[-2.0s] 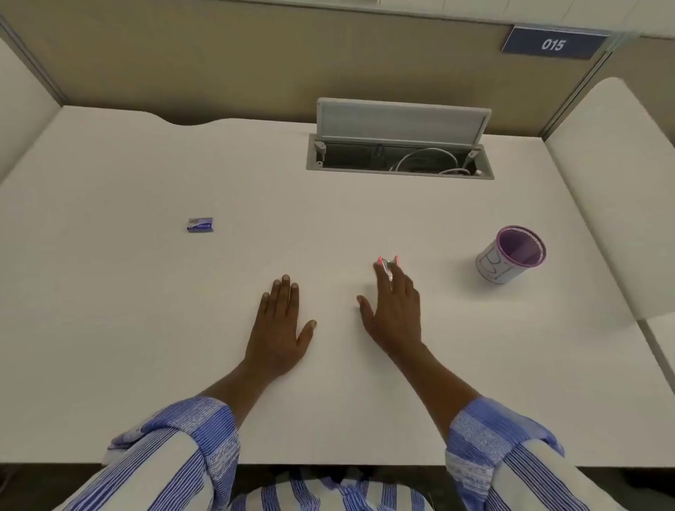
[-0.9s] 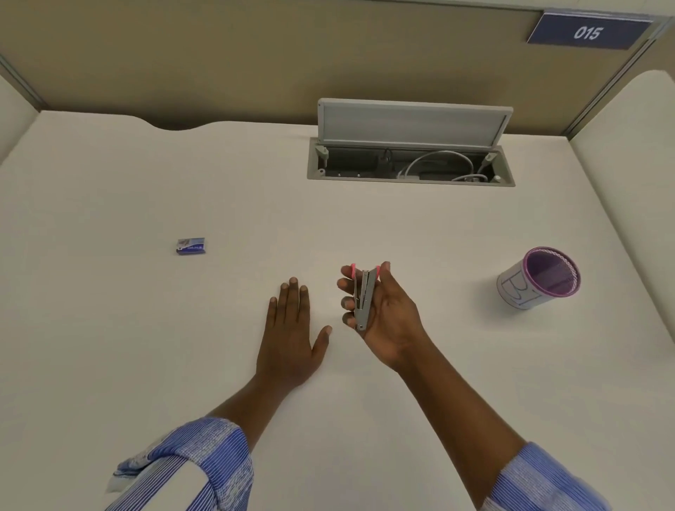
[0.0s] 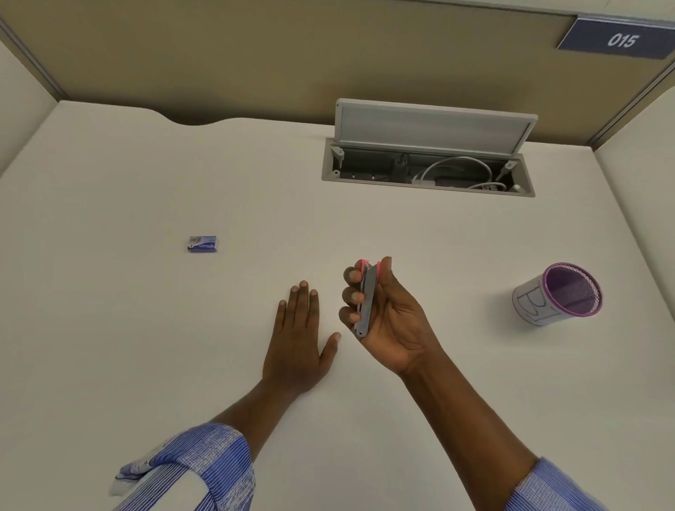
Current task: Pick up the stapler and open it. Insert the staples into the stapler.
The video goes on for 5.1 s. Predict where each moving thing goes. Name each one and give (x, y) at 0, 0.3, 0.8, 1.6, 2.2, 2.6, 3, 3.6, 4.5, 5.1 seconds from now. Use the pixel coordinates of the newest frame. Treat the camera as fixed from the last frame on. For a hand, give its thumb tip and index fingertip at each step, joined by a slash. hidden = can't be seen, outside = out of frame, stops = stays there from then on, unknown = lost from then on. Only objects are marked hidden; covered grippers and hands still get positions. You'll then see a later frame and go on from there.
metal stapler with pink tips: (366, 299) (367, 298) (378, 300) (385, 309) (397, 301) (395, 303) (395, 302) (395, 289) (363, 293) (379, 312)
left hand: (332, 330)/(311, 292) (333, 330)/(311, 293) (332, 332)/(311, 294) (343, 265)/(362, 276) (321, 297)/(334, 311) (358, 263)/(369, 262) (381, 262)/(388, 269) (373, 255)/(380, 262) (322, 241)/(340, 245) (356, 238)/(375, 246)
right hand: (378, 261)/(354, 269) (381, 257)/(350, 267) (389, 259)/(343, 273) (396, 265)/(362, 279) (410, 254)/(376, 265) (412, 254)/(365, 270) (404, 252)/(371, 290) (428, 240)/(395, 269) (409, 306)/(382, 292) (387, 307)/(365, 302)

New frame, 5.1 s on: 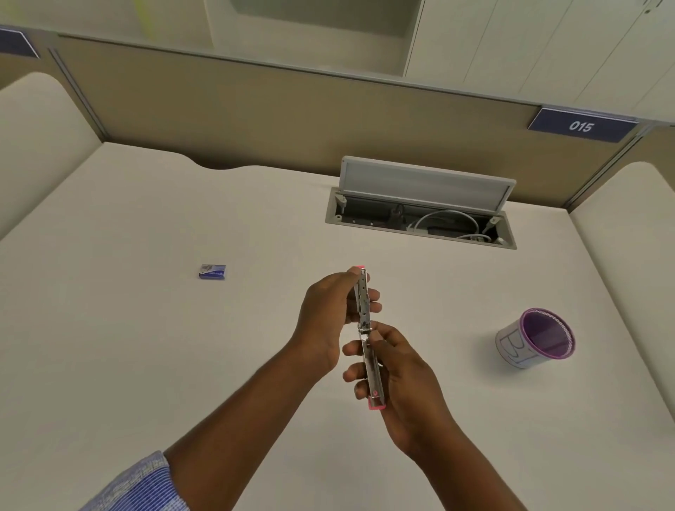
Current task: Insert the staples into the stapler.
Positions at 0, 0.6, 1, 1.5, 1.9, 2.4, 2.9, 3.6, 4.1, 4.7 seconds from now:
metal stapler with pink tips: (367, 336) (370, 331) (367, 332) (367, 337) (372, 329) (368, 335) (370, 334) (383, 352) (385, 377) (391, 381)
left hand: (351, 271)/(367, 280) (360, 280)/(380, 284) (361, 289)/(385, 288) (364, 305)/(385, 293) (370, 315)/(391, 297) (371, 297)/(388, 292) (369, 297)/(390, 293) (363, 288)/(384, 283) (367, 305)/(389, 307) (372, 307)/(394, 308)
right hand: (375, 332)/(356, 327) (372, 332)/(364, 329) (369, 336)/(364, 336) (369, 340)/(359, 333) (372, 335)/(354, 339) (369, 330)/(358, 333) (369, 334)/(360, 331) (382, 307)/(358, 319) (383, 316)/(357, 334) (386, 322)/(368, 344)

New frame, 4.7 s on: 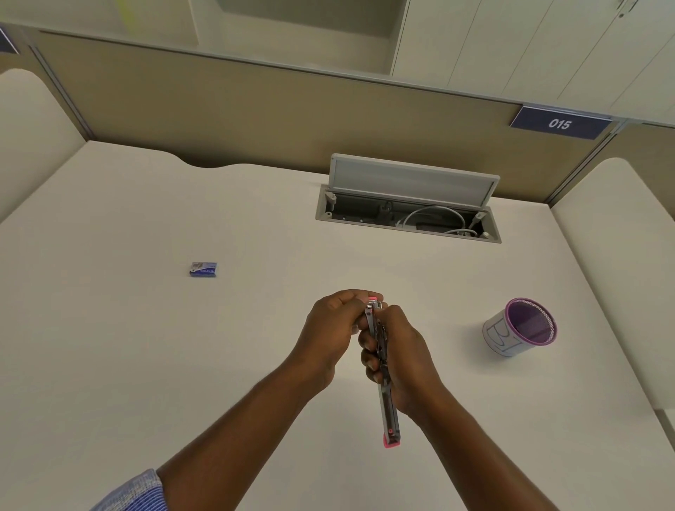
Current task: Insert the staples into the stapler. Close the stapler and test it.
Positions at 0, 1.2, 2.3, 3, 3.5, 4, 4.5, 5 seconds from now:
metal stapler with pink tips: (383, 369) (354, 312) (396, 330) (379, 323) (383, 337) (377, 344) (371, 352) (371, 352)
tiny clump of staples: hidden hidden hidden hidden hidden (326, 347) (338, 331) hidden
left hand: (363, 298)/(384, 298) (317, 279)/(373, 291) (330, 287)/(336, 316) (380, 317)/(355, 350) (342, 302)/(351, 347) (268, 285)/(346, 283) (272, 280)/(344, 273) (340, 278)/(398, 279)
right hand: (377, 312)/(360, 334) (353, 324)/(348, 317) (393, 277)/(373, 284) (399, 288)/(351, 300) (385, 301)/(366, 326) (343, 347)/(357, 335) (391, 312)/(384, 306) (403, 341)/(399, 335)

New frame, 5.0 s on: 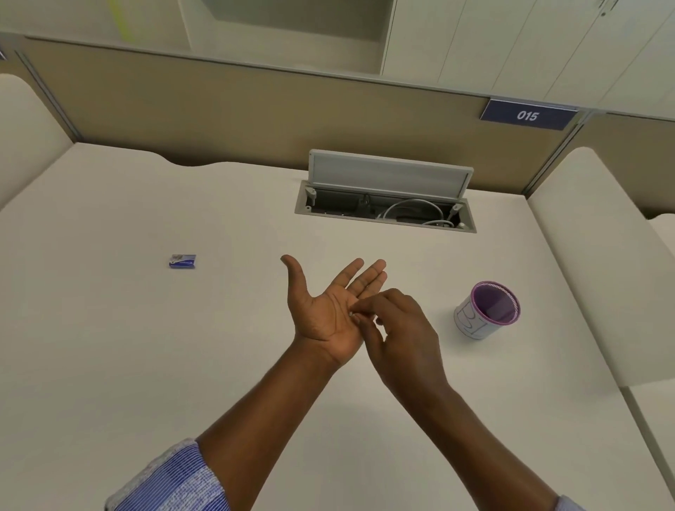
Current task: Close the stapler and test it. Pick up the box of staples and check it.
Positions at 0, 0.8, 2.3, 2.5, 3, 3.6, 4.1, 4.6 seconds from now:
small blue staple box: (182, 261) (182, 261) (182, 261) (182, 261) (182, 261) (186, 261) (211, 304) (202, 307)
left hand: (296, 257)/(360, 261) (350, 283)/(383, 302) (262, 353)/(270, 353) (227, 341)/(235, 343) (193, 280)/(170, 276) (196, 264)/(170, 262) (224, 311)/(204, 303) (198, 301)/(188, 313)
right hand: (359, 316)/(355, 311) (469, 304)/(468, 304) (316, 339)/(317, 332) (284, 347)/(284, 340) (239, 342)/(244, 333) (229, 341)/(234, 330) (228, 299)/(219, 296) (209, 300)/(211, 294)

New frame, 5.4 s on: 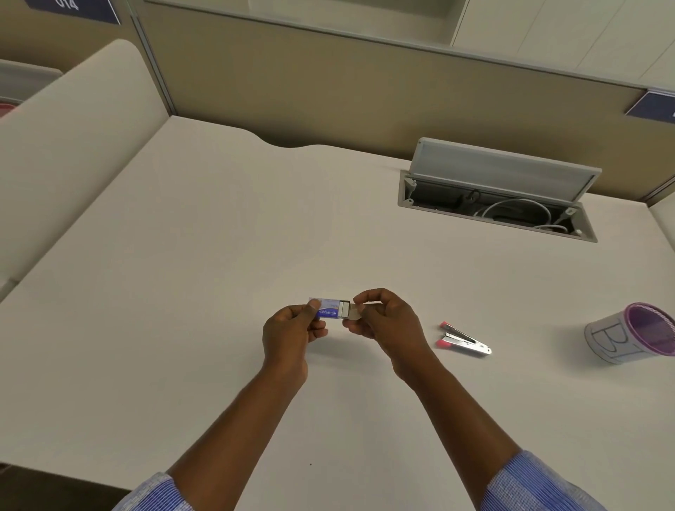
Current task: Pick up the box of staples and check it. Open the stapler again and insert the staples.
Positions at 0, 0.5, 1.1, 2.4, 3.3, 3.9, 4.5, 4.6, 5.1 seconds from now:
small blue staple box: (330, 309) (329, 308) (330, 306) (334, 305) (335, 302) (335, 303) (285, 264) (284, 262) (279, 262)
strip of staples: hidden hidden hidden (358, 295) hidden hidden hidden hidden (375, 335)
left hand: (315, 301)/(317, 311) (314, 299)/(316, 307) (315, 298)/(316, 310) (318, 294)/(320, 306) (323, 294)/(314, 293) (323, 296)/(317, 295) (276, 256)/(272, 259) (276, 254)/(269, 254) (370, 343)/(377, 331)
right hand: (365, 309)/(356, 304) (355, 311)/(353, 307) (362, 307)/(360, 309) (370, 293)/(360, 291) (358, 300)/(358, 305) (354, 299)/(351, 302) (371, 338)/(362, 331) (375, 340)/(366, 334) (380, 330)/(377, 336)

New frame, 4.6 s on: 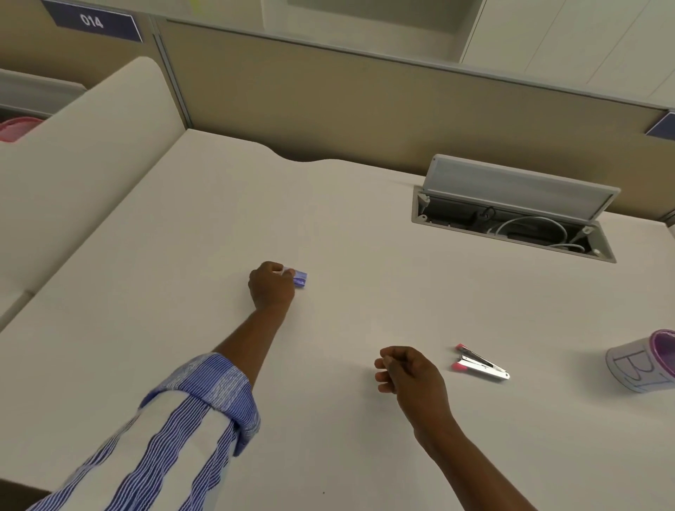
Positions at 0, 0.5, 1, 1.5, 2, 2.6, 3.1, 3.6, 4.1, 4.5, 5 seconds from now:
metal stapler with pink tips: (480, 366) (480, 366) (480, 366) (466, 364) (490, 367) (562, 361) (554, 365) (543, 379) (536, 383) (531, 392) (533, 402)
strip of staples: hidden (391, 358) (431, 370) (426, 400) hidden hidden hidden hidden hidden hidden hidden
left hand: (290, 270)/(282, 270) (386, 366)/(394, 354) (421, 363)/(425, 365) (426, 389)/(439, 389) (505, 351)/(488, 373) (634, 379)/(617, 380) (623, 421)/(590, 408) (576, 352)/(576, 323) (555, 352)/(553, 352) (562, 360)/(562, 369) (551, 365)/(546, 358)
right hand: (391, 362)/(382, 356) (396, 353)/(393, 359) (443, 359)/(436, 365) (473, 372)/(481, 364) (510, 380)/(511, 373) (563, 344)/(548, 349) (559, 326)/(534, 320) (560, 329)/(532, 329) (544, 332)/(520, 337) (539, 338)/(513, 337) (538, 348)/(526, 356)

